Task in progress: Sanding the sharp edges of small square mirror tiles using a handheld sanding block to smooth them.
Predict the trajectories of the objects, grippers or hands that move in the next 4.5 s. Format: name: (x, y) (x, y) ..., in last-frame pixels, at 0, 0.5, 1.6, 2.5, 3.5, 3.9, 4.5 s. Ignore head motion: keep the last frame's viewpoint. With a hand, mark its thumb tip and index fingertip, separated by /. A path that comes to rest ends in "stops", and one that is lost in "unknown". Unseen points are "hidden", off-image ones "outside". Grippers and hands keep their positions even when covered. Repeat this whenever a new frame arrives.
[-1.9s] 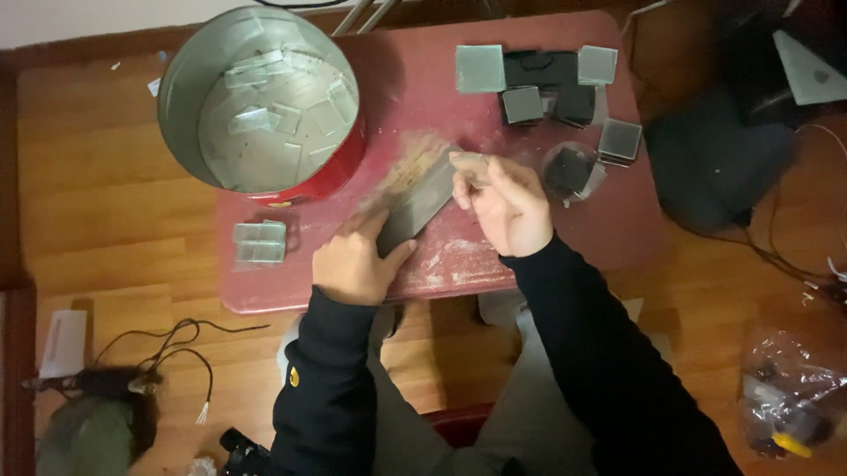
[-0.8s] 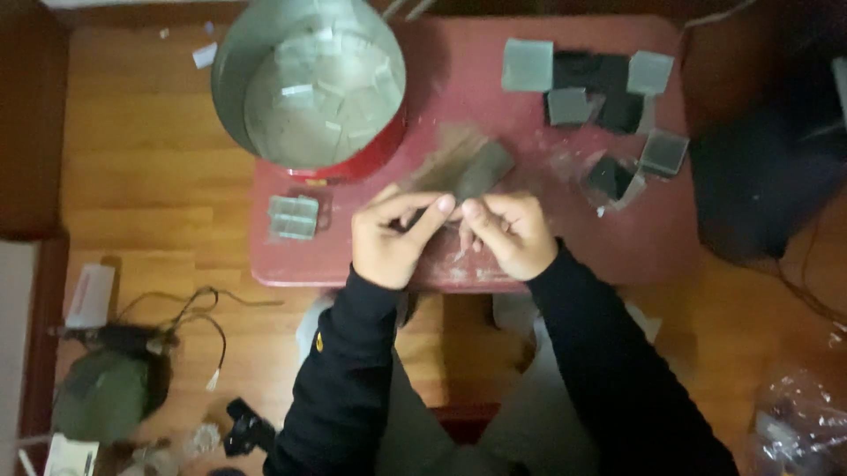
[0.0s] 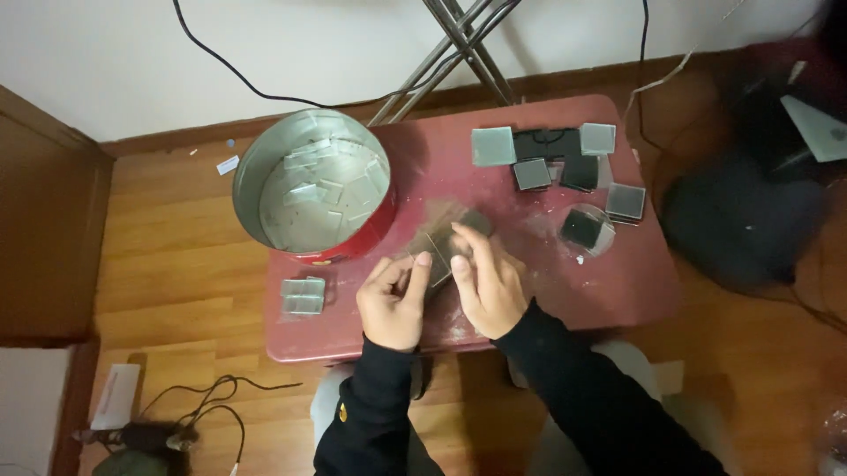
right hand: (457, 259)/(448, 225) (432, 291)/(426, 237) (440, 278)/(430, 239) (438, 281)/(430, 234) (434, 316)/(435, 246) (425, 331)/(421, 261) (449, 284)/(444, 224)

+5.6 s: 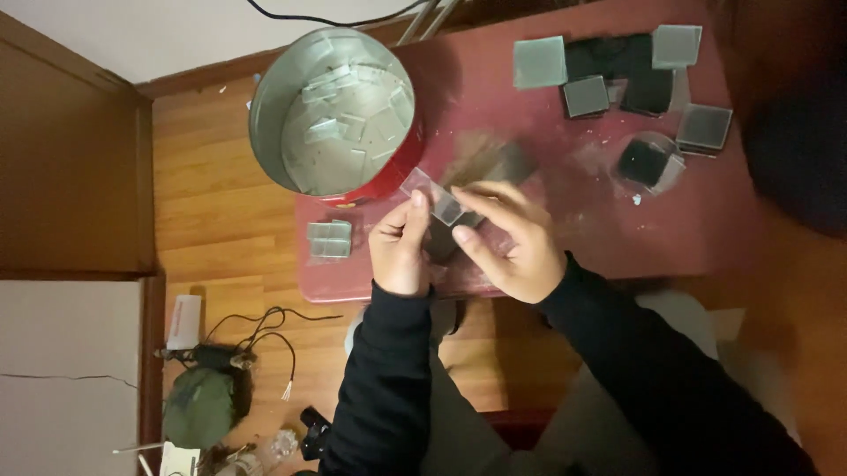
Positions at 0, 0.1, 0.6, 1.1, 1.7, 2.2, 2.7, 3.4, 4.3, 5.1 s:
small clear rectangular glass tile: (431, 196) (433, 196) (447, 204) (449, 206) (472, 211) (466, 209) (438, 198) (454, 206) (467, 203) (464, 203)
left hand: (412, 195)/(428, 209) (413, 197)/(427, 208) (441, 202)/(446, 204) (446, 207)/(453, 210) (469, 216)/(468, 218) (465, 212)/(464, 213) (430, 200)/(435, 208) (459, 206)/(458, 194) (476, 213)/(474, 210) (454, 201)/(456, 200)
right hand: (456, 230)/(455, 188) (453, 230)/(451, 192) (466, 212)/(469, 205) (463, 211)/(465, 209) (472, 195)/(476, 198) (472, 200)/(475, 200) (464, 210)/(467, 211) (470, 200)/(459, 213) (472, 208)/(477, 203) (481, 198)/(485, 200)

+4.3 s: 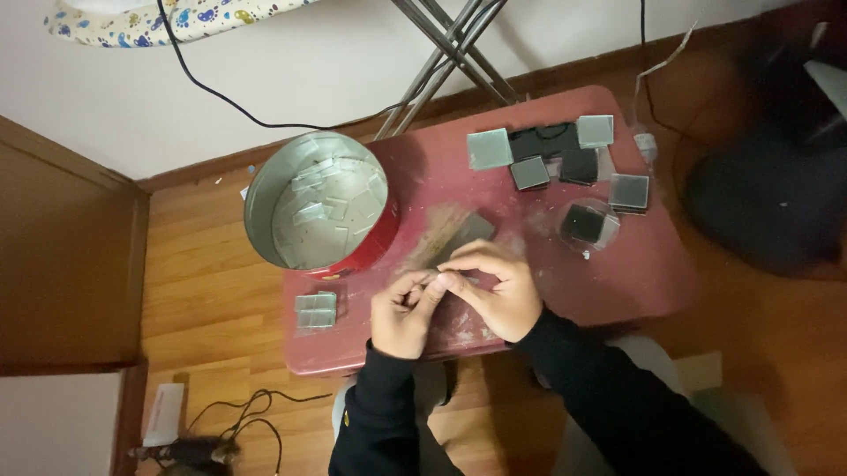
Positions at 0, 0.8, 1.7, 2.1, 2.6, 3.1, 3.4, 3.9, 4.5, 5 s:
small clear rectangular glass tile: (435, 274) (433, 274) (427, 271) (430, 272) (433, 274) (408, 269) (428, 280) (433, 285) (431, 284) (453, 263)
left hand: (447, 282)/(445, 279) (427, 273)/(429, 272) (413, 271)/(417, 272) (420, 269)/(424, 273) (428, 272)/(429, 276) (391, 266)/(401, 271) (427, 281)/(418, 274) (425, 276)/(418, 271) (393, 272)/(395, 261) (436, 280)/(430, 263)
right hand: (437, 278)/(441, 273) (444, 268)/(448, 270) (449, 266)/(453, 271) (446, 266)/(442, 257) (445, 273)/(448, 273) (465, 255)/(459, 263) (442, 281)/(447, 282) (436, 288)/(444, 295) (443, 283)/(452, 289) (463, 255)/(461, 264)

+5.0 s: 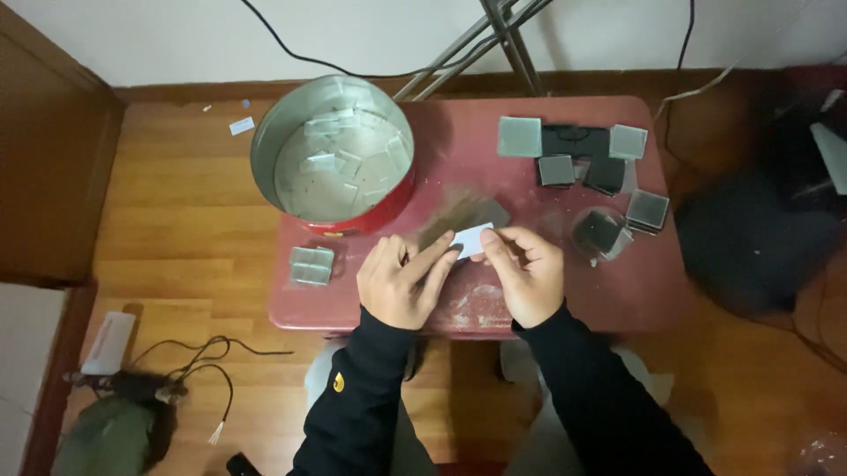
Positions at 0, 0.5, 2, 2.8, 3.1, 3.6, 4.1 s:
small clear rectangular glass tile: (471, 241) (479, 230) (491, 219) (501, 214) (485, 220) hidden hidden
gray sanding block: (459, 243) (459, 243) (452, 245) (450, 250) (446, 237) (442, 238) (437, 239)
left hand: (455, 254)/(453, 236) (469, 257)/(461, 237) (448, 289)/(409, 263) (437, 294)/(403, 267) (433, 266)/(409, 277) (428, 265)/(409, 261) (418, 271)/(399, 268)
right hand: (484, 234)/(479, 244) (492, 226)/(481, 230) (490, 221)/(491, 207) (501, 216)/(500, 204) (488, 227)/(481, 212) (470, 236)/(455, 220) (464, 247)/(451, 223)

